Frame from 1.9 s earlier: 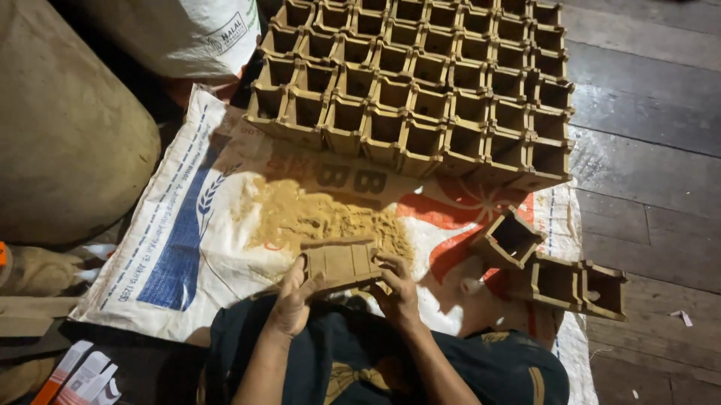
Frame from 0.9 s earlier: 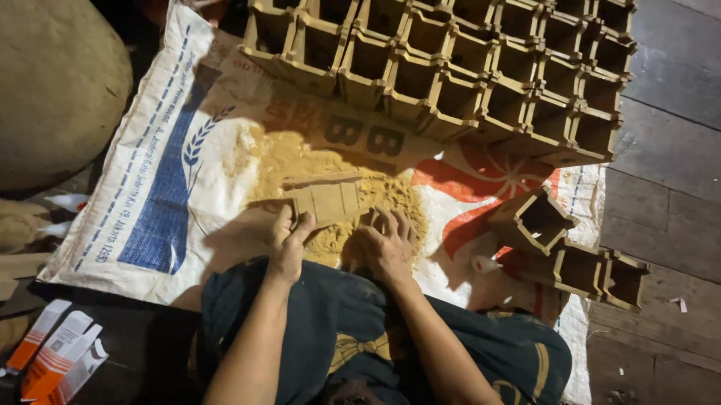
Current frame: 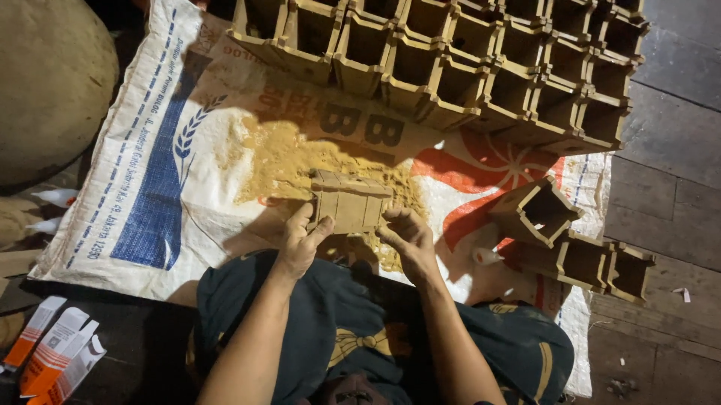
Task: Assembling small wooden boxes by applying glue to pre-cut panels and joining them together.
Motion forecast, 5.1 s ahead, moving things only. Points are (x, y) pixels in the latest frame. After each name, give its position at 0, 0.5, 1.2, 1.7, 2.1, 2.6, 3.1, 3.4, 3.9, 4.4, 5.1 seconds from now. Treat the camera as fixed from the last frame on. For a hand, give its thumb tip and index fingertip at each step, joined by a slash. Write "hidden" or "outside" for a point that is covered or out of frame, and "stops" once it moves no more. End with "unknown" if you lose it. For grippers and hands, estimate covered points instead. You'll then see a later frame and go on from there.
small wooden box with grooved sides: (350, 204) (351, 204) (354, 209) (351, 205) (363, 213) (359, 210) (337, 199) (345, 199) (361, 209) stops
left hand: (320, 220)/(321, 216) (324, 222)/(324, 221) (328, 221)/(328, 219) (324, 216)/(325, 217) (334, 222)/(334, 226) (332, 216)/(332, 218) (312, 202)/(314, 210) (320, 207)/(313, 201) (328, 212)/(333, 222) (339, 207)/(344, 219) (334, 213)/(338, 223)
right hand: (375, 229)/(385, 215) (380, 227)/(385, 217) (380, 225)/(386, 215) (403, 228)/(400, 226) (375, 239)/(398, 222) (398, 214)/(407, 206) (379, 244)/(369, 218) (391, 223)/(392, 217) (371, 242)/(391, 225) (372, 238)/(398, 224) (397, 214)/(409, 208)

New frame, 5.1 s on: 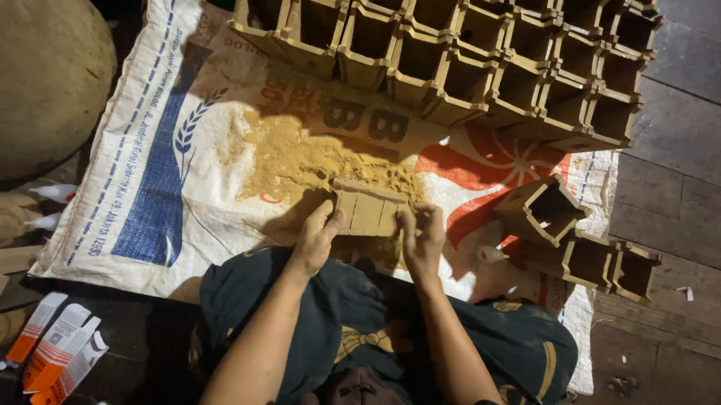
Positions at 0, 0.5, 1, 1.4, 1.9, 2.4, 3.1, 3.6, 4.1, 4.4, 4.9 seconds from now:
small wooden box with grooved sides: (370, 208) (347, 196) (349, 192) (332, 182) (339, 184) (342, 191) (341, 188) (317, 174) (341, 186) (323, 188) (345, 189)
left hand: (337, 211)/(340, 220) (318, 202)/(319, 191) (324, 205)/(318, 190) (314, 189)/(310, 175) (286, 197)/(291, 183) (294, 199)/(307, 181) (287, 197)/(311, 172) (268, 199)/(281, 177) (287, 196)/(308, 175) (266, 187)/(305, 159) (279, 198)/(311, 177)
right hand: (400, 211)/(413, 205) (394, 226)/(399, 228) (336, 230)/(341, 211) (389, 221)/(403, 209) (359, 207)/(365, 203) (330, 222)/(330, 208) (311, 244)/(313, 222) (345, 200)/(366, 175) (352, 206)/(356, 209) (315, 233)/(302, 218) (341, 233)/(309, 216)

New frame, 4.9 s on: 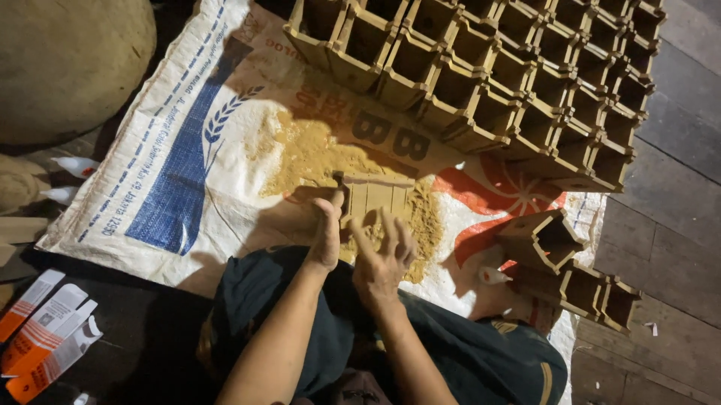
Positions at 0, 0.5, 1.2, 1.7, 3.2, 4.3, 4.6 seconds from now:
small wooden box with grooved sides: (375, 199) (374, 199) (370, 194) (375, 206) (380, 201) (380, 215) (382, 218)
left hand: (314, 200)/(340, 184) (316, 188)/(353, 166) (312, 197)/(333, 184) (331, 189)/(367, 173) (316, 198)/(342, 187) (337, 195)/(350, 183) (342, 195)/(363, 182)
right hand: (373, 241)/(349, 221) (368, 242)/(338, 230) (404, 232)/(406, 230) (343, 229)/(360, 216) (423, 217)/(422, 210) (409, 247)/(411, 229) (411, 244)/(421, 228)

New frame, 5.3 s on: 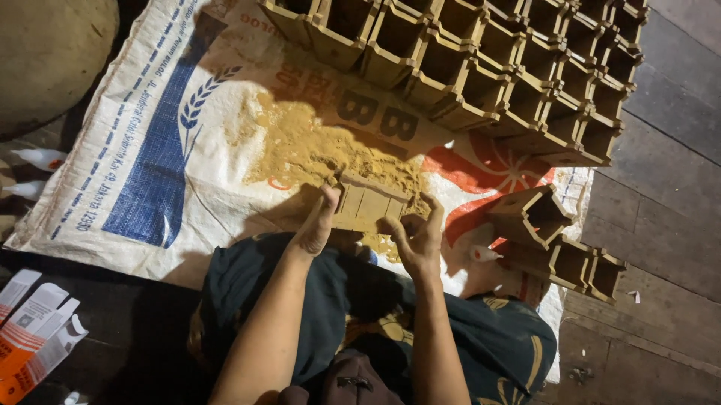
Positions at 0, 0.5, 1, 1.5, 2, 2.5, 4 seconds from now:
small wooden box with grooved sides: (371, 205) (370, 205) (364, 193) (360, 191) (358, 194) (355, 193) (370, 207)
left hand: (326, 183)/(351, 170) (326, 189)/(347, 178) (321, 178)/(346, 153) (316, 175)/(336, 161) (312, 186)/(322, 159) (311, 187)/(316, 172) (334, 186)/(363, 182)
right hand: (382, 219)/(419, 194) (377, 218)/(416, 193) (401, 230)/(407, 220) (376, 243)/(387, 225) (373, 237)/(384, 226) (379, 238)/(382, 239) (346, 227)/(374, 204)

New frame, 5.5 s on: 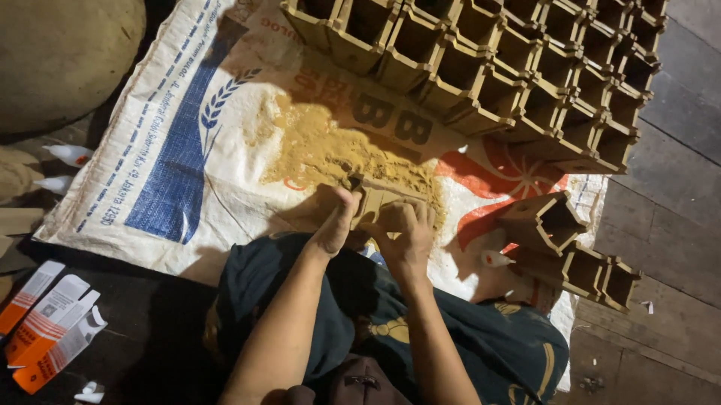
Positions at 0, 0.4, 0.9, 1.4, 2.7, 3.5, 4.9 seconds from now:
small wooden box with grooved sides: (386, 207) (382, 200) (381, 200) (386, 201) (385, 199) (376, 191) (387, 205)
left hand: (344, 184)/(379, 176) (340, 182)/(364, 176) (335, 182)/(360, 174) (340, 178)/(373, 168) (328, 179)/(360, 177) (326, 172)/(366, 157) (336, 175)/(356, 205)
right hand: (363, 223)/(386, 216) (407, 209)/(411, 210) (391, 258)/(396, 240) (392, 225)/(394, 224) (409, 260)/(413, 245) (425, 222)/(432, 216) (398, 235)/(417, 223)

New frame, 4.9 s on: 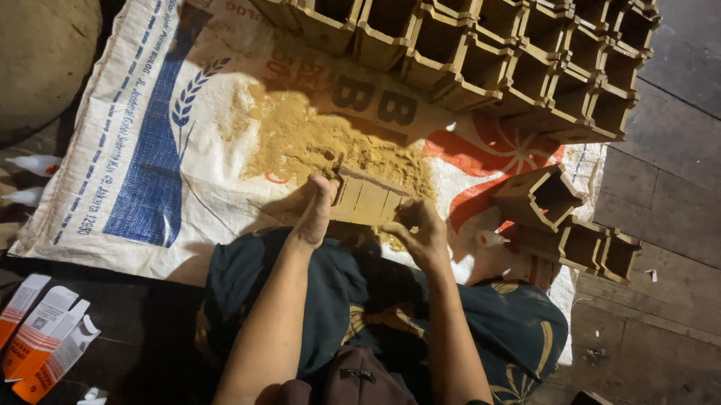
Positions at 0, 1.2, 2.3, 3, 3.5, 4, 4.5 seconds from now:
small wooden box with grooved sides: (370, 197) (365, 193) (353, 186) (355, 188) (352, 182) stops
left hand: (311, 169)/(337, 199) (313, 174)/(355, 174) (293, 171)/(318, 162) (290, 175)/(338, 162) (290, 171)/(321, 160) (289, 176)/(308, 160) (290, 172)/(328, 157)
right hand: (385, 226)/(404, 213) (455, 241)/(495, 217) (474, 248)/(501, 240) (484, 240)/(487, 238) (485, 236)/(489, 235) (493, 236)/(492, 242) (490, 238)/(493, 235)

